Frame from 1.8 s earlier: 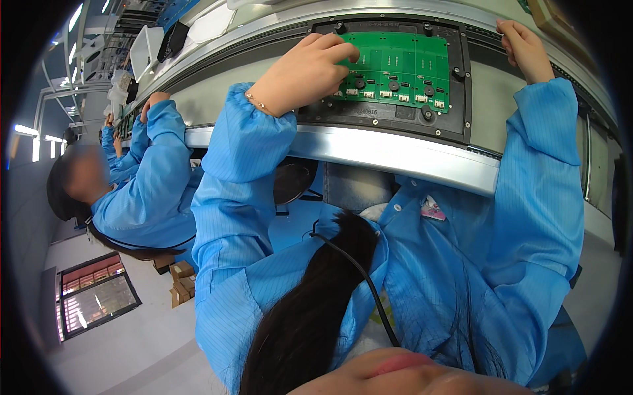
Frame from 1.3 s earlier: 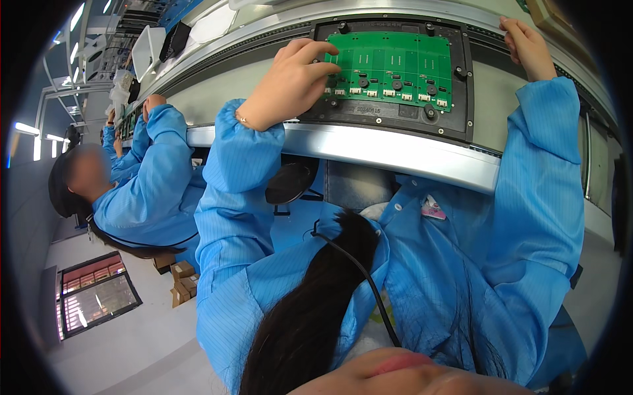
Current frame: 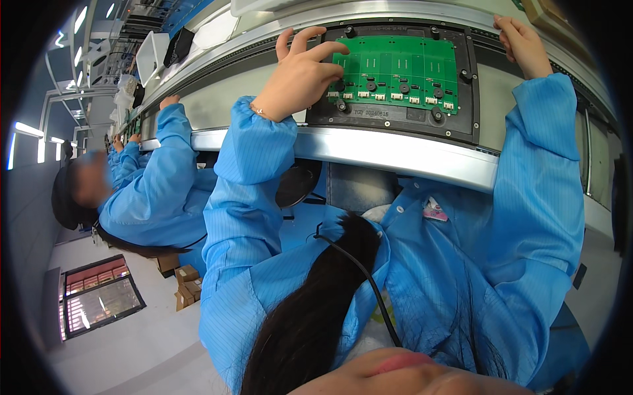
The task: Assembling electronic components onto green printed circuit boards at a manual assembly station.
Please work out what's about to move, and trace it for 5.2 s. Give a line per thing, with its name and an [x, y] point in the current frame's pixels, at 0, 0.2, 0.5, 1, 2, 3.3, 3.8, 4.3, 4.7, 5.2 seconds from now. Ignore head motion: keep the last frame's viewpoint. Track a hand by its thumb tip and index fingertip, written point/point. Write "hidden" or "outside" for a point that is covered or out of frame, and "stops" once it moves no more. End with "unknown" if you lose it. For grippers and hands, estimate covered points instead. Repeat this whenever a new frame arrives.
left hand: [335, 76]/[336, 75] [338, 73]/[341, 74] [335, 71]/[336, 72] [348, 73]/[348, 70] [349, 73]/[349, 70] [349, 82]/[351, 80] [359, 78]/[362, 76] [389, 79]/[390, 78] [408, 81]/[406, 79] [434, 80]/[434, 77]

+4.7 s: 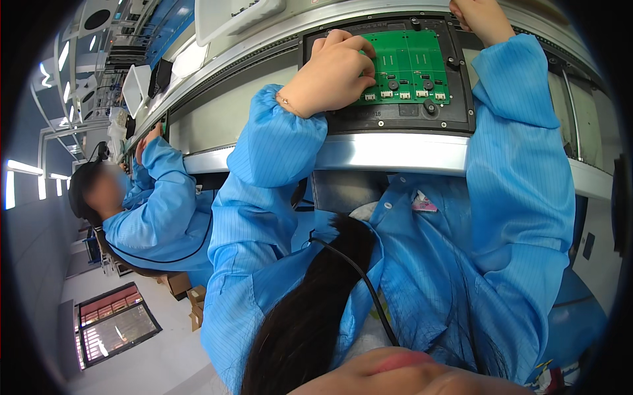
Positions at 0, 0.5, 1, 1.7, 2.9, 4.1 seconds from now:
black carrier with green circuit board: [387, 73] [387, 73] [387, 73] [387, 73] [329, 80] hidden
left hand: [368, 78]/[366, 77] [392, 72]/[392, 70] [388, 70]/[390, 68] [347, 38]/[345, 29] [269, 56]/[268, 44] [274, 65]/[274, 55]
right hand: outside/[454, 7] outside/[449, 1] outside/[452, 2] outside/[464, 5] [318, 144]/[316, 135] [592, 127]/[594, 131]

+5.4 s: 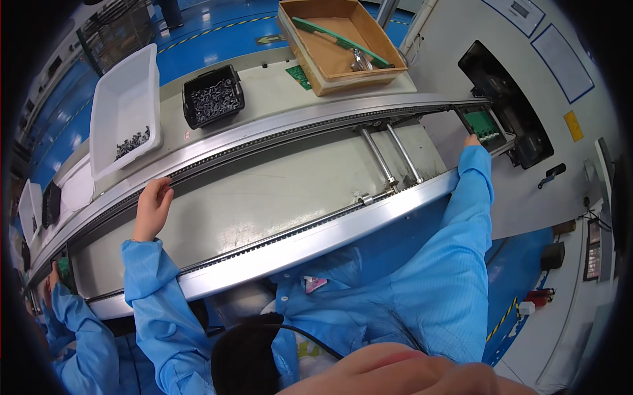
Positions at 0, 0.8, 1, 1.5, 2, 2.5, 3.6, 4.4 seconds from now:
left hand: [169, 192]/[170, 182] [186, 195]/[188, 187] [188, 194]/[190, 188] [191, 196]/[194, 191] [193, 204]/[196, 199] [195, 194]/[198, 190] [195, 204]/[200, 200] [193, 206]/[197, 200]
right hand: [456, 133]/[459, 134] [290, 158]/[288, 154] [253, 133]/[251, 129] [203, 73]/[201, 66] [123, 100]/[93, 52] [469, 183]/[533, 159] unknown

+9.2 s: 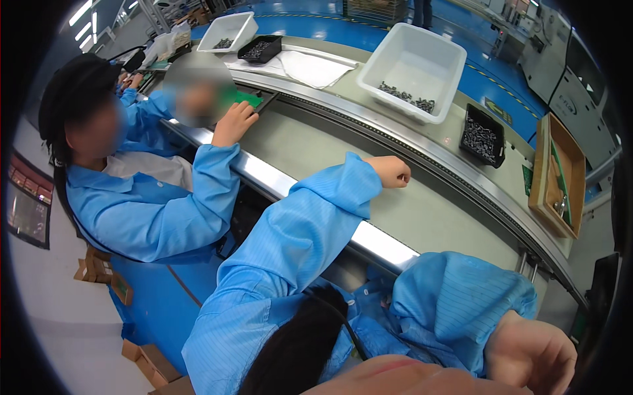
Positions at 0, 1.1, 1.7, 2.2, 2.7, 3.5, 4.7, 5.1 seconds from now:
black carrier with green circuit board: [237, 101] [237, 101] [237, 101] [237, 101] [237, 101] [237, 101] [369, 188] [384, 203]
handful of small black capacitors: hidden hidden hidden hidden [494, 119] [476, 170] [462, 195] [445, 192]
left hand: [404, 184]/[405, 183] [393, 190]/[393, 181] [399, 196]/[402, 188] [399, 195]/[402, 186] [399, 195]/[402, 185] [396, 191]/[399, 181] [409, 246]/[411, 225] [419, 227]/[424, 209]

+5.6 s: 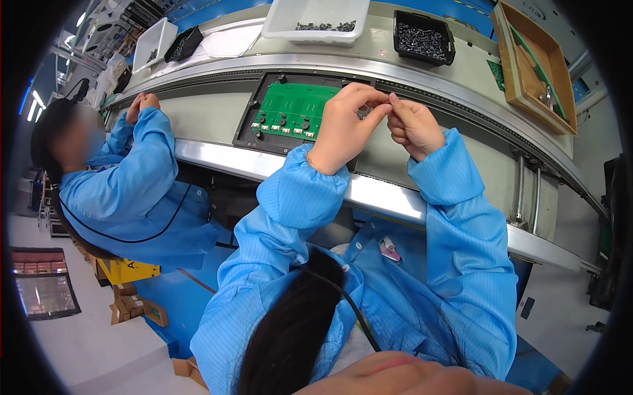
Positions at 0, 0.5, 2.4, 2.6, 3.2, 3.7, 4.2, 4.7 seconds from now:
handful of small black capacitors: [391, 101] [392, 107] hidden [400, 100] [373, 130] [371, 133] [379, 118] [399, 124]
left hand: [385, 109]/[387, 103] [334, 111]/[336, 108] [359, 132]/[360, 129] [359, 132]/[359, 131] [346, 125]/[350, 122] [352, 124]/[356, 124] [355, 127]/[360, 124] [382, 120]/[389, 111]

